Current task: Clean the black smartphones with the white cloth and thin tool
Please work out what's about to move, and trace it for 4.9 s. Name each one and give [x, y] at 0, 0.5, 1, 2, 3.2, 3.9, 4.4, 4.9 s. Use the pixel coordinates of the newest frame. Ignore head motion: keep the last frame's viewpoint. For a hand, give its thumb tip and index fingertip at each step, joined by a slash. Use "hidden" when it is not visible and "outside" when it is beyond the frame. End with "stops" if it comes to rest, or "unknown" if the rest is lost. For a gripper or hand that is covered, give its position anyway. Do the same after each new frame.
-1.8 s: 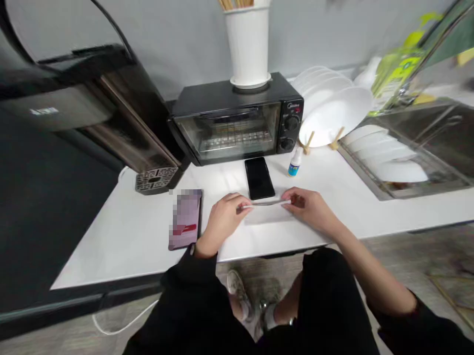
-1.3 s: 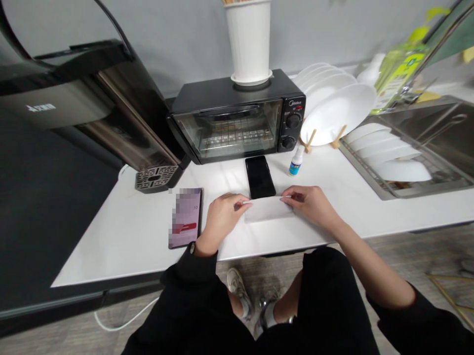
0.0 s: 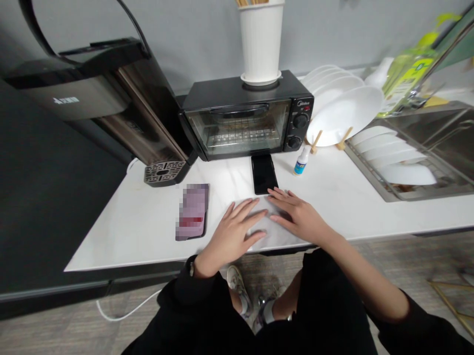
small white and blue spray bottle: [301, 161] [301, 161] [301, 161] [301, 161] [390, 256] [311, 201] [285, 207] [284, 206]
left hand: [264, 236]/[269, 214] [258, 238]/[261, 207] [256, 238]/[257, 204] [253, 248]/[256, 216] [212, 253]/[208, 267] [247, 204]/[245, 214] stops
right hand: [272, 218]/[264, 199] [283, 233]/[276, 202] [285, 225]/[280, 194] [304, 173]/[315, 158] [372, 248]/[363, 239] [324, 171]/[305, 199] [273, 201]/[282, 208] [272, 203]/[282, 208]

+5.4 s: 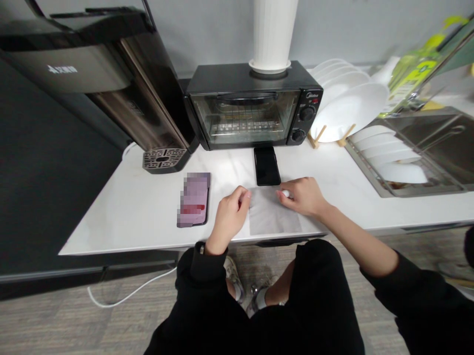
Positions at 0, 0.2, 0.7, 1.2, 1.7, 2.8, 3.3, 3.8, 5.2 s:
small white and blue spray bottle: [286, 194] [284, 194] [285, 192] [311, 252] [333, 234] [304, 157] stops
black smartphone: [267, 166] [267, 166] [267, 166] [267, 166] [267, 166] [267, 166] [267, 166] [267, 166] [278, 198]
left hand: [249, 194]/[248, 202] [249, 194]/[248, 202] [249, 192]/[250, 201] [304, 263]/[316, 263] [305, 266]/[294, 225] [271, 222]/[263, 203] [267, 220]/[261, 203] [266, 246]/[270, 226] [263, 215]/[262, 185]
right hand: [275, 192]/[284, 197] [274, 193]/[284, 196] [275, 189]/[284, 194] [317, 265]/[301, 261] [339, 216]/[326, 247] [318, 130]/[304, 152] [314, 141]/[303, 143] [284, 257]/[278, 230] [309, 186]/[295, 176]

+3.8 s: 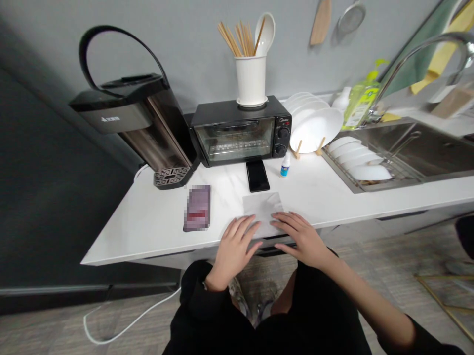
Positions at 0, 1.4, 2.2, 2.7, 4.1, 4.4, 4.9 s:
black smartphone: [258, 176] [265, 199] [280, 213] [280, 211] [258, 177] [257, 177] [253, 177]
translucent black-edged phone case: hidden [266, 200] [280, 214] [281, 212] [289, 200] stops
left hand: [260, 243]/[262, 224] [255, 214]/[252, 189] [268, 227]/[264, 200] [271, 229]/[261, 201] [255, 189]/[253, 172] [255, 190]/[253, 173] [270, 199]/[268, 174]
right hand: [275, 249]/[268, 226] [288, 186]/[278, 180] [294, 183]/[279, 197] [298, 185]/[288, 192] [307, 182]/[304, 175] stops

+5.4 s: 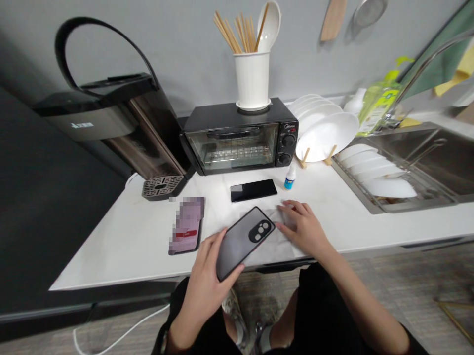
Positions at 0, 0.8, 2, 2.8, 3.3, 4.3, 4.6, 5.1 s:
white cloth: [280, 233] [270, 214] [262, 216] [261, 230] [256, 232] [256, 226] [284, 214] [279, 218]
translucent black-edged phone case: [244, 242] [263, 229] [268, 227] stops
left hand: [236, 258]/[226, 227] [255, 247]/[245, 209] [256, 245]/[250, 208] [258, 246]/[249, 207] [255, 246]/[250, 207] [255, 246]/[253, 208] [263, 249]/[253, 206] [263, 247]/[251, 205]
right hand: [279, 219]/[278, 211] [257, 247]/[258, 225] [245, 252]/[254, 225] [261, 262]/[260, 237] [247, 270]/[251, 241] [235, 265]/[249, 232] [276, 241]/[283, 216] [273, 247]/[280, 222]

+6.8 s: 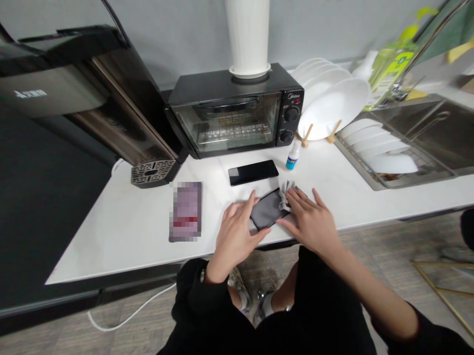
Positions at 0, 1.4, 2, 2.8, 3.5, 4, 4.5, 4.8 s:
white cloth: [287, 195] [287, 195] [282, 194] [265, 215] [285, 191] [283, 190] [283, 189] [256, 213]
translucent black-edged phone case: [272, 208] [271, 207] [271, 206] [277, 207] [272, 207] [272, 208] [271, 206] [278, 200]
right hand: [275, 219]/[281, 195] [278, 218]/[281, 198] [272, 218]/[281, 194] [262, 250]/[264, 218] [273, 215]/[281, 200] [270, 217]/[281, 193] [273, 216]/[285, 190] [250, 254]/[254, 216]

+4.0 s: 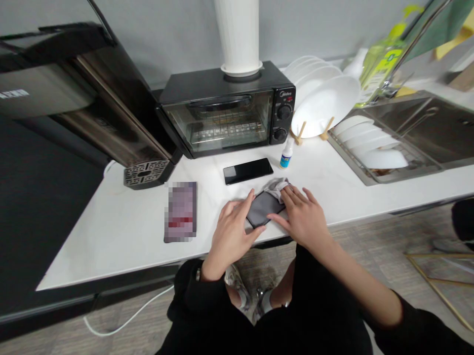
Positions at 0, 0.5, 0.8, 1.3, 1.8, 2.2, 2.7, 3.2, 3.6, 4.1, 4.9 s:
white cloth: [278, 187] [277, 187] [251, 212] [259, 195] [263, 193] [278, 188] [279, 189] [280, 190] [268, 208] [267, 205] [258, 202]
translucent black-edged phone case: [267, 206] [266, 204] [273, 198] [270, 199] [267, 205] [266, 205] [267, 205] [267, 206] [274, 204] [273, 203] [274, 200]
right hand: [266, 215]/[276, 191] [269, 213]/[280, 188] [245, 252]/[250, 215] [246, 229]/[258, 198] [250, 225]/[262, 196] [269, 216]/[279, 191] [271, 215]/[281, 189] [267, 221]/[278, 193] [264, 240]/[267, 207] [268, 236]/[267, 211] [243, 241]/[252, 208]

